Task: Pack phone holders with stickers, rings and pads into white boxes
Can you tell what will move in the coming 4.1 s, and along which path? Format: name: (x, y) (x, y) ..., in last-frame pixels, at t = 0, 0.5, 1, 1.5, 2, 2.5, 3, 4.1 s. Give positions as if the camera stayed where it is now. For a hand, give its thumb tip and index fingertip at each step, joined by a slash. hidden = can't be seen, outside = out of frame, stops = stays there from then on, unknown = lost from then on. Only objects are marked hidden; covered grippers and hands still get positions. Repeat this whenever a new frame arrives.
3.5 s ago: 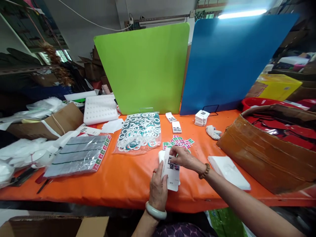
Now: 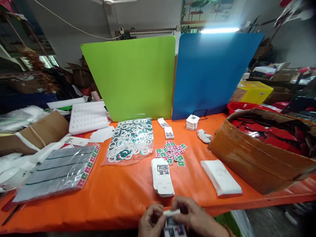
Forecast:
white printed paper box: (174, 225) (177, 126) stops
white printed paper box: (164, 178) (164, 178) (164, 178) (165, 194) (158, 206) (171, 229) outside outside
left hand: (164, 210)/(162, 209) (161, 192)/(161, 181) (161, 194)/(155, 173) (167, 197)/(157, 179) (154, 198)/(160, 196) (166, 220)/(160, 201) (171, 225)/(170, 228) (171, 217)/(169, 223)
right hand: (173, 214)/(175, 212) (165, 162)/(165, 159) (164, 168)/(165, 165) (164, 191)/(167, 184) (162, 203)/(165, 190) (177, 223)/(174, 199) (178, 225)/(182, 235) (174, 216)/(176, 224)

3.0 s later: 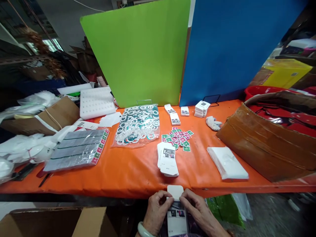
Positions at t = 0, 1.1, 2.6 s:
white printed paper box: (176, 215) (176, 215) (180, 113)
left hand: (173, 199)/(173, 201) (174, 192)/(172, 196) (166, 171)/(164, 161)
right hand: (180, 199)/(183, 207) (177, 192)/(178, 198) (165, 154)/(166, 149)

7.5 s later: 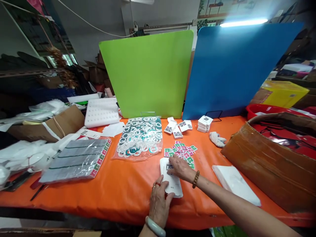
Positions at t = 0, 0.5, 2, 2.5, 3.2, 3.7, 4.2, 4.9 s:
white printed paper box: (173, 177) (175, 176) (184, 229) (183, 224) (185, 230) outside (195, 131) (199, 139)
left hand: (169, 193)/(170, 183) (168, 188)/(166, 171) (182, 236)/(180, 219) (181, 220)/(180, 208) (182, 216)/(179, 220) (183, 220)/(179, 219) (169, 191)/(167, 177) (166, 184)/(167, 171)
right hand: (170, 171)/(170, 165) (178, 169)/(181, 166) unknown

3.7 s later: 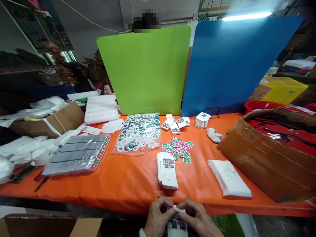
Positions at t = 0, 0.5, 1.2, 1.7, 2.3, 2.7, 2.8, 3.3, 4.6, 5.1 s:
white printed paper box: (177, 224) (191, 126) (194, 133) stops
white printed paper box: (168, 170) (168, 170) (169, 173) (172, 189) (172, 195) (169, 198) (169, 200) (166, 194) (181, 235) (181, 236)
left hand: (176, 208)/(173, 208) (164, 183)/(163, 170) (161, 176)/(162, 164) (172, 188)/(165, 173) (168, 189)/(166, 176) (171, 192)/(172, 181) (169, 191)/(173, 182) (162, 189)/(164, 189) (177, 211)/(176, 213) (178, 210)/(175, 214)
right hand: (179, 209)/(178, 210) (169, 156)/(170, 153) (172, 165)/(175, 162) (172, 184)/(174, 174) (171, 187)/(175, 179) (166, 190)/(170, 184) (165, 188)/(168, 184) (173, 199)/(176, 200) (184, 213)/(183, 219) (180, 209)/(184, 215)

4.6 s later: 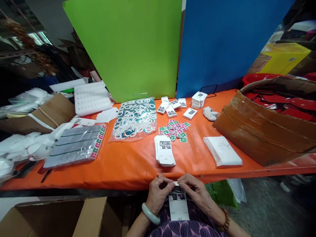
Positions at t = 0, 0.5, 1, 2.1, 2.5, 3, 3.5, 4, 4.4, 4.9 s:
white printed paper box: (178, 201) (178, 202) (178, 196) (184, 108) stops
white printed paper box: (166, 151) (166, 151) (166, 151) (163, 152) (168, 163) (170, 168) (166, 169) (176, 192) (177, 197) (177, 200)
left hand: (174, 184)/(174, 185) (175, 183)/(173, 186) (174, 183)/(171, 182) (160, 159)/(157, 146) (161, 159)/(162, 150) (170, 165)/(172, 160) (161, 165)/(164, 167) (173, 191)/(170, 176) (173, 181)/(171, 182) (174, 185)/(174, 185)
right hand: (180, 185)/(180, 189) (177, 182)/(180, 186) (178, 185)/(179, 184) (164, 144)/(165, 141) (168, 155)/(171, 151) (167, 161)/(169, 157) (169, 173)/(169, 170) (181, 189)/(178, 176) (178, 180)/(180, 178) (178, 184)/(179, 189)

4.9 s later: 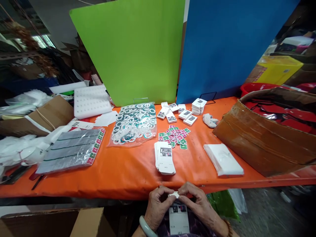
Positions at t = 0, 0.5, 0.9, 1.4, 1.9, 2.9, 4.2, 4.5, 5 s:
white printed paper box: (178, 213) (178, 208) (176, 206) (174, 104) (172, 107) stops
white printed paper box: (166, 159) (166, 159) (166, 159) (166, 159) (162, 159) (171, 183) (175, 211) (174, 203) (173, 200)
left hand: (175, 196)/(175, 196) (174, 194)/(174, 197) (175, 199)/(172, 200) (158, 167)/(158, 162) (162, 171)/(159, 156) (168, 174)/(168, 164) (172, 192)/(170, 196) (171, 191)/(169, 190) (171, 189)/(168, 192)
right hand: (179, 196)/(180, 200) (177, 191)/(180, 196) (177, 201)/(175, 201) (170, 126)/(174, 120) (163, 151)/(164, 147) (167, 168)/(169, 166) (178, 194)/(181, 196) (175, 192)/(175, 194) (174, 191)/(174, 194)

